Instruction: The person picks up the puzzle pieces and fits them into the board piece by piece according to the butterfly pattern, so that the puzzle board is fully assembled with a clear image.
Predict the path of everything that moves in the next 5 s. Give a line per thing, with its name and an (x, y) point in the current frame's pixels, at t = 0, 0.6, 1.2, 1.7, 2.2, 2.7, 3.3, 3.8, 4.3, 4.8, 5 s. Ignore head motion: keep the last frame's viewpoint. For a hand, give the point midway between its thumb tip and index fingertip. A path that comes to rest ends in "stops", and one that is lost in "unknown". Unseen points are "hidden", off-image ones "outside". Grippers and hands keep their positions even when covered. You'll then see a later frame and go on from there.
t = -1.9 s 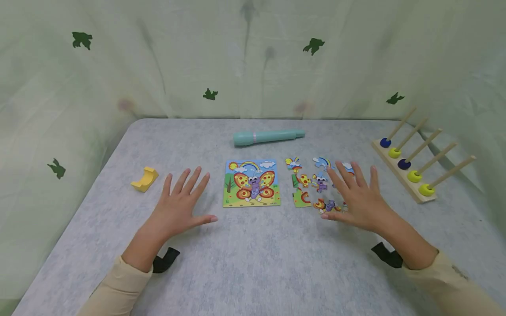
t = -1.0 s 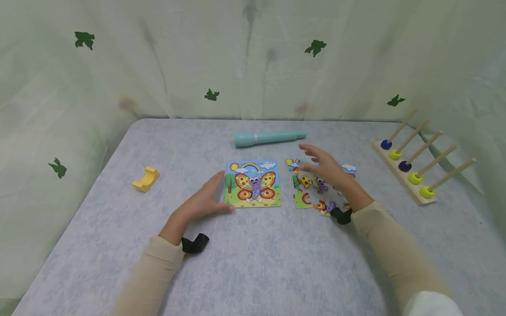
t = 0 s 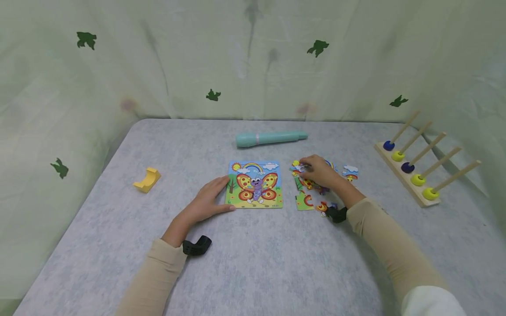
sun puzzle piece: (300, 166) (263, 165) (246, 174) (240, 169) stops
rainbow puzzle piece: (325, 165) (325, 165) (325, 165) (325, 165) (325, 165) (325, 165) (325, 165) (325, 165) (322, 160) (276, 157) (262, 166)
right hand: (291, 167) (256, 168) (238, 176) (235, 172) (233, 169) (246, 160) (312, 150) (320, 164) (317, 161) (273, 159) (258, 165)

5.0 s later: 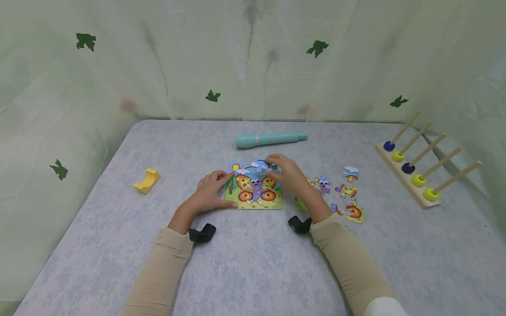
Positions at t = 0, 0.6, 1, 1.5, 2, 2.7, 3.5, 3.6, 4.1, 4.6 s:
rainbow puzzle piece: (262, 167) (251, 171) stops
cloud puzzle piece: (350, 173) (350, 173) (350, 173) (350, 173) (350, 173) (350, 173) (351, 174) (351, 174) (349, 167) (304, 159)
left hand: (229, 187) (229, 187) (233, 183) (237, 181) stops
right hand: (258, 166) (249, 171) (246, 171) (247, 170) (265, 157) (339, 159) (341, 171) (341, 172) (339, 167) (294, 163)

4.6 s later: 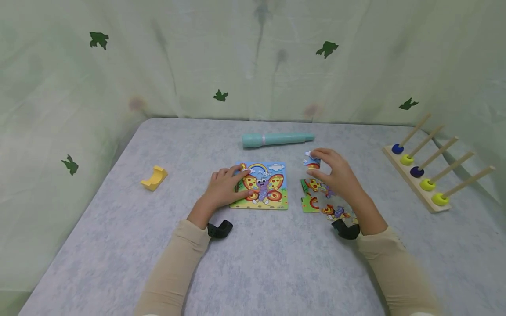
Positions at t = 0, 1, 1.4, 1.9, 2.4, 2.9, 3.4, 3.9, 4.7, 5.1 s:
cloud puzzle piece: (312, 160) (276, 171) stops
tree and wing puzzle piece: (311, 185) (311, 185) (311, 185) (311, 185) (311, 185) (311, 185) (310, 185) (310, 185) (282, 181) (254, 183)
left hand: (244, 181) (259, 181) (260, 183) (235, 186) (232, 189) unknown
right hand: (301, 163) (263, 172) (262, 173) (262, 173) (262, 166) (291, 164) (304, 181) (303, 184) (276, 182) (248, 184)

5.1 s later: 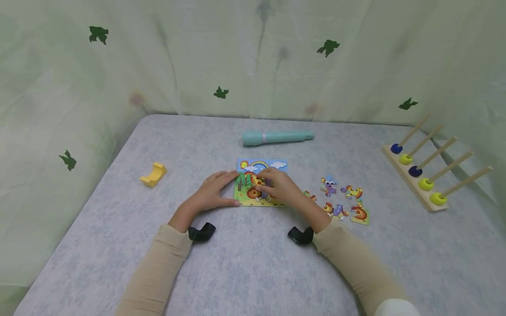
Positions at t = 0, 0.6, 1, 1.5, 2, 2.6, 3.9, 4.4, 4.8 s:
butterfly face puzzle piece: (330, 185) (330, 185) (330, 185) (330, 185) (330, 185) (331, 186) (279, 179) (265, 182) (264, 181)
right hand: (249, 182) (241, 180) (241, 181) (261, 171) (305, 173) (317, 183) (265, 180) (251, 183) (250, 183)

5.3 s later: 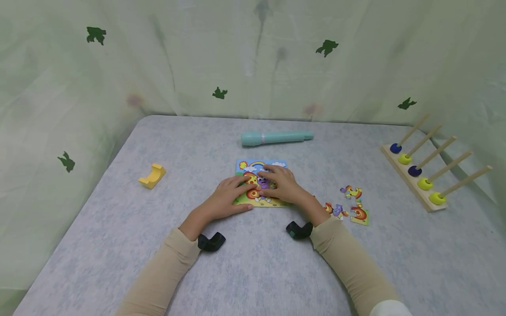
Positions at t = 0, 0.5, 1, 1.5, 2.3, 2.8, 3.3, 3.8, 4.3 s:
yellow wing puzzle piece: (352, 191) (352, 191) (352, 191) (352, 191) (352, 192) (342, 182) (292, 179) (277, 181) (276, 181)
right hand: (250, 182) (260, 173) (313, 172) (337, 182) (340, 192) (329, 181) (282, 179) (265, 182) (263, 181)

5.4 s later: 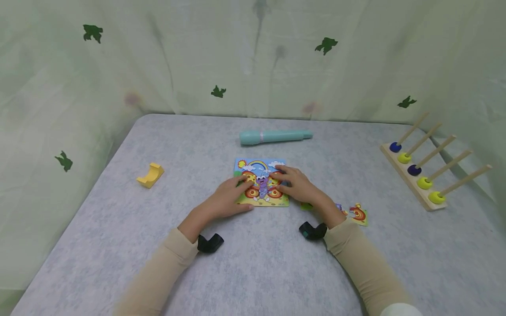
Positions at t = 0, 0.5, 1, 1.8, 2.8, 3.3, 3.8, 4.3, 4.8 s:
green corner puzzle piece: (306, 206) (306, 206) (306, 206) (307, 202) (295, 192) (251, 188) (242, 194) stops
right hand: (265, 180) (265, 179) (277, 173) (299, 198) (290, 191) (247, 186) (237, 191) stops

